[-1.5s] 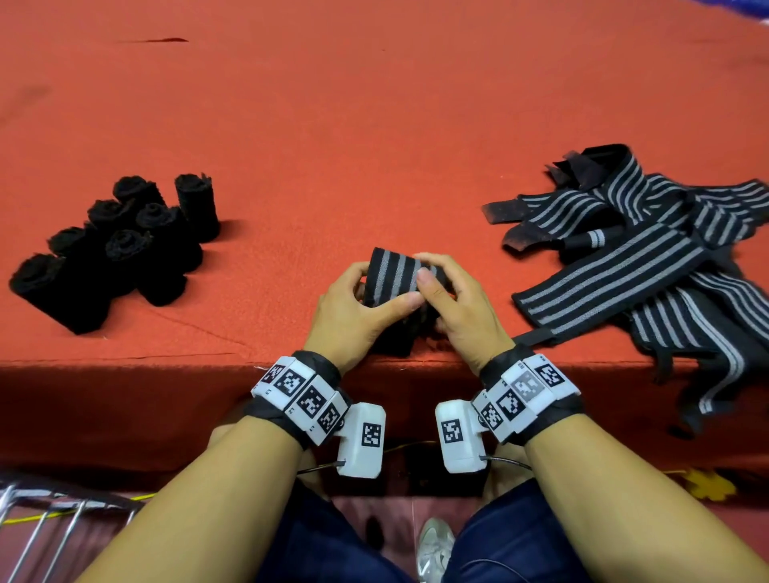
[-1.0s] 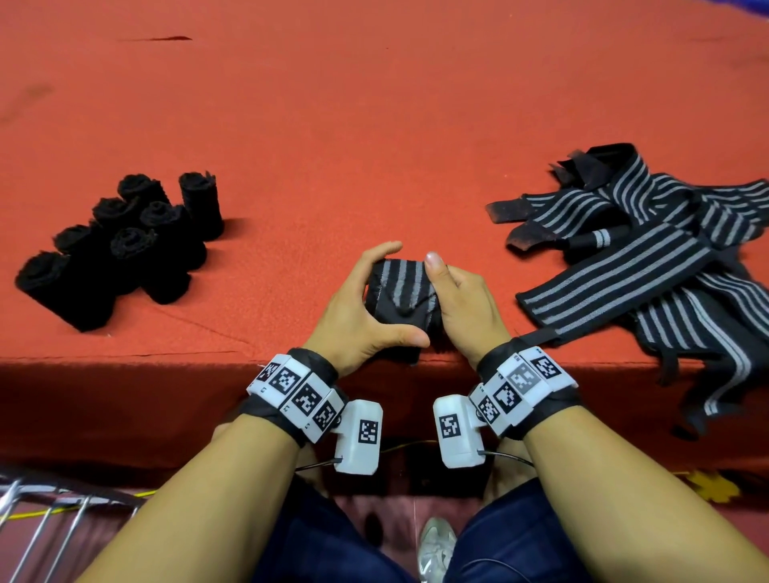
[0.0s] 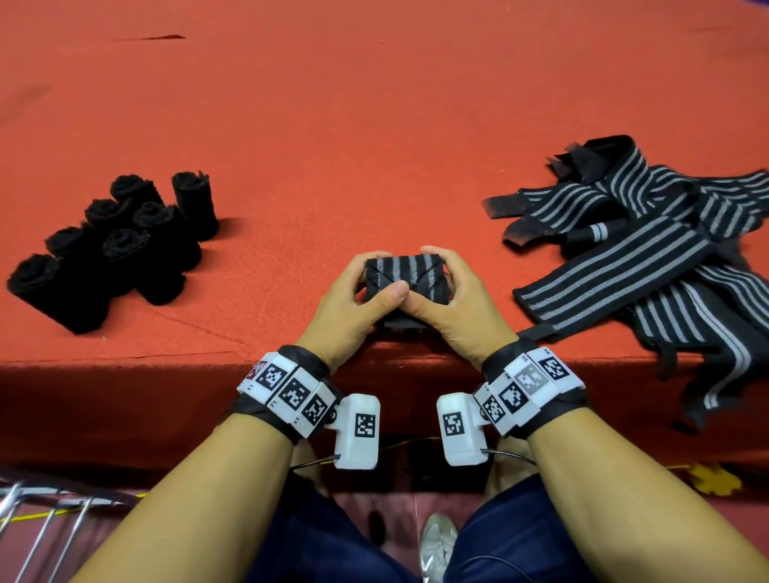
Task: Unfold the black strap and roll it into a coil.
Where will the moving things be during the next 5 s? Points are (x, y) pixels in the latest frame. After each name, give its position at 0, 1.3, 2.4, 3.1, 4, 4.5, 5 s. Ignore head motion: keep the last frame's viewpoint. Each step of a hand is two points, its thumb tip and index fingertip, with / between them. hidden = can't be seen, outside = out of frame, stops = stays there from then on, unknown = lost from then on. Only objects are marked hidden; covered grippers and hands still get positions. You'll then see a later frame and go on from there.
rolled black strap with grey stripes: (406, 281) (405, 278) (299, 246) (261, 199) (248, 194) (254, 202) (254, 202)
black strap with grey stripes: (615, 274) (615, 274) (615, 274) (615, 274) (615, 274) (615, 274) (597, 278)
left hand: (403, 281)/(395, 258) (399, 282)/(392, 269) (314, 278)/(283, 233) (273, 254)/(245, 202) (280, 220)/(242, 191) (482, 240)/(488, 218) (574, 303)/(567, 284)
right hand: (392, 293)/(415, 252) (408, 290)/(410, 268) (327, 260)/(331, 252) (266, 242)/(267, 185) (280, 228)/(287, 187) (487, 218)/(491, 199) (595, 280)/(605, 266)

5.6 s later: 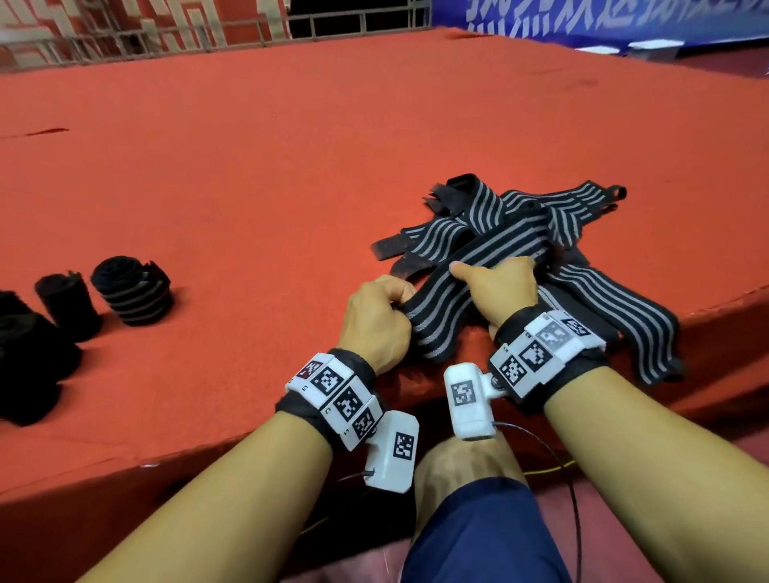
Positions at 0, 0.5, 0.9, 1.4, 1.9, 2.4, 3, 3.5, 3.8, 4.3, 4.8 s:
black strap with grey stripes: (463, 276) (442, 271) (400, 257) (371, 266) (363, 285) (411, 268) (393, 291) (340, 315) (312, 347) (321, 373) (316, 372)
black striped strap with wide tab: hidden hidden (492, 248) (492, 248) (492, 248) (492, 248) (497, 257) (490, 265) stops
left hand: (389, 323)/(417, 323) (395, 329)/(429, 324) (363, 277)/(363, 259) (329, 278)/(338, 292) (329, 311)/(346, 290) (412, 270)/(418, 252) (376, 249)/(377, 257) (297, 233)/(311, 214) (238, 260)/(249, 250) (313, 338)/(306, 329) (301, 341)/(310, 288)
right hand: (440, 255)/(493, 269) (435, 296)/(441, 253) (367, 343)/(351, 272) (395, 273)/(421, 285) (397, 261)/(428, 291) (420, 283)/(408, 286) (500, 283)/(491, 292) (373, 364)/(377, 321) (346, 393)/(348, 356) (317, 394)/(342, 366) (299, 337)/(291, 328)

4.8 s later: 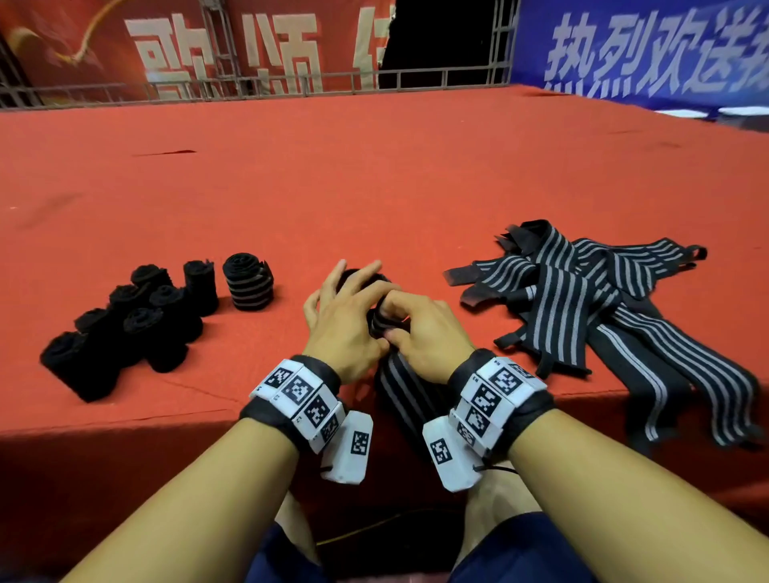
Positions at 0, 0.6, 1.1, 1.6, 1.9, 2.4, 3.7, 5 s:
black strap with grey stripes: (396, 367) (359, 284) (364, 304) (367, 310) (392, 280) (414, 255) (396, 282) (395, 322)
left hand: (388, 339)/(401, 296) (339, 311)/(339, 277) (367, 317)/(371, 253) (376, 313)/(372, 241) (371, 332)/(364, 316) (348, 312)/(355, 325) (329, 320)/(322, 288) (366, 276)/(340, 255)
right hand: (388, 334)/(384, 325) (394, 298)/(386, 295) (387, 278)/(372, 265) (374, 285)/(374, 269) (453, 224)/(457, 223) (476, 227)/(489, 228) (414, 277)/(414, 295) (391, 306)/(398, 331)

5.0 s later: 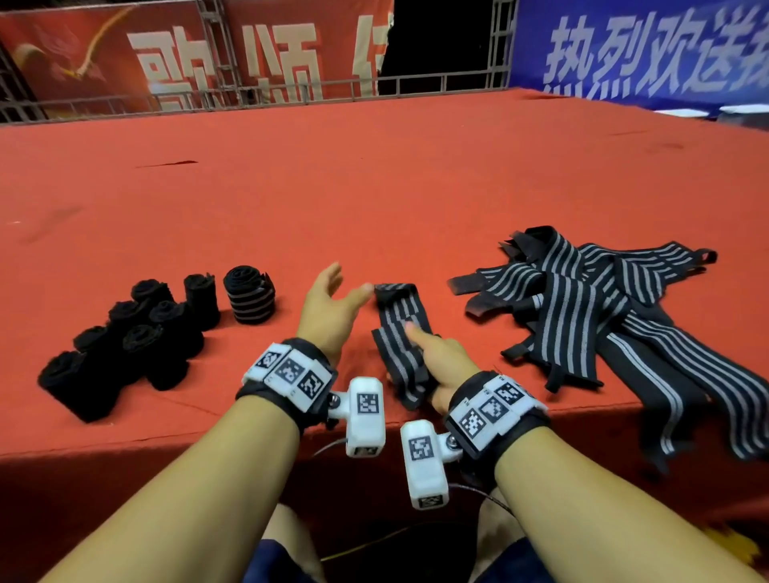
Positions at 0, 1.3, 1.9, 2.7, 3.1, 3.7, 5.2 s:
black strap with grey stripes: (400, 337) (402, 362) (402, 376) (399, 377) (398, 340) stops
black striped strap with wide tab: (567, 310) (567, 310) (567, 310) (567, 310) (567, 310) (573, 297) (519, 339)
left hand: (369, 288)/(342, 267) (399, 371)/(383, 377) (396, 355)/(378, 347) (390, 360)/(404, 346) (463, 336)/(466, 322) (539, 312)/(540, 336) (488, 347)/(483, 350)
right hand: (395, 319)/(403, 343) (396, 370)/(424, 386) (401, 400)/(415, 382) (402, 367)/(392, 351) (467, 336)/(469, 319) (544, 344)/(539, 322) (511, 365)/(509, 338)

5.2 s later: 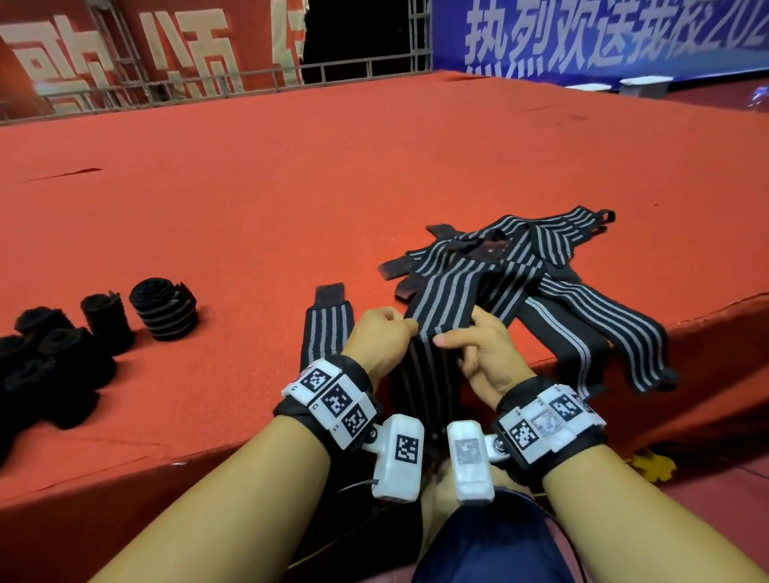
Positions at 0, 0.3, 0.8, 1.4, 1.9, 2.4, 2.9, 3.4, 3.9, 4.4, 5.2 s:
black striped strap with wide tab: (440, 315) (441, 349) (417, 362) (409, 367) (360, 354) (335, 375) (342, 390) (343, 391) (335, 363) stops
left hand: (410, 327)/(405, 331) (430, 350)/(431, 337) (393, 332)/(403, 319) (387, 305)/(392, 292) (337, 300)/(347, 288) (316, 318)/(312, 304) (323, 312)/(310, 307) (314, 317)/(306, 321) (293, 292)/(290, 299) (297, 310)/(293, 310) (304, 318)/(298, 311)
right hand: (432, 342)/(431, 316) (438, 318)/(434, 307) (433, 289)/(423, 311) (397, 282)/(418, 316) (345, 266)/(348, 294) (325, 299)/(329, 313) (333, 304)/(348, 315) (329, 310)/(341, 305) (316, 288)/(317, 293) (321, 298)/(339, 312) (330, 331)/(345, 322)

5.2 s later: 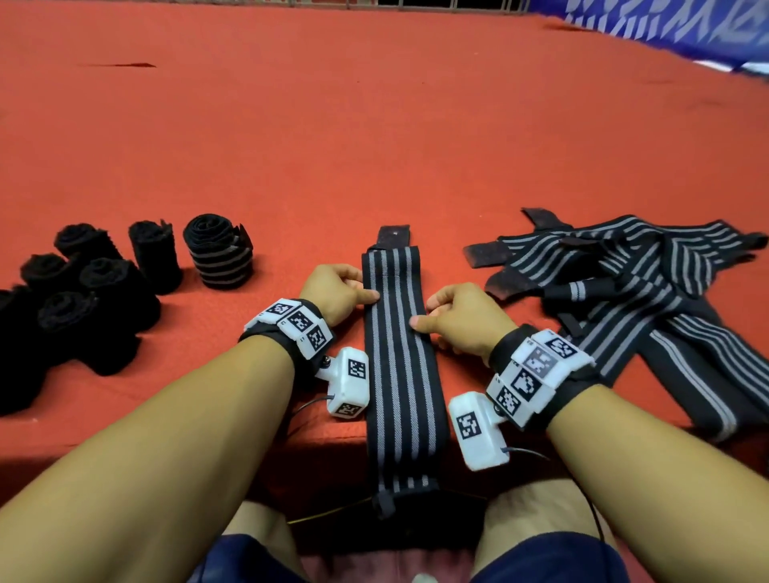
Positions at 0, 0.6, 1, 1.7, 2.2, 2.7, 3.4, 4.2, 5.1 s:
black strap with grey stripes: hidden hidden hidden hidden hidden (394, 338) (399, 357) (396, 377) (400, 378)
black striped strap with wide tab: (400, 361) (401, 372) (406, 351) (412, 306) (400, 306) (407, 297) (408, 304) (397, 321) (407, 327)
left hand: (376, 297)/(370, 287) (397, 350)/(364, 331) (405, 371)/(402, 366) (398, 344)/(400, 344) (388, 339)/(371, 318) (337, 315)/(367, 315) (375, 327)/(378, 359) (379, 338)/(366, 348) (398, 362)/(387, 338)
right hand: (408, 322)/(427, 314) (407, 400)/(453, 411) (423, 314)/(432, 337) (409, 341)/(414, 323) (423, 382)/(407, 349) (413, 350)/(417, 352) (418, 338)/(419, 353) (414, 354)/(410, 347) (413, 351)/(407, 362)

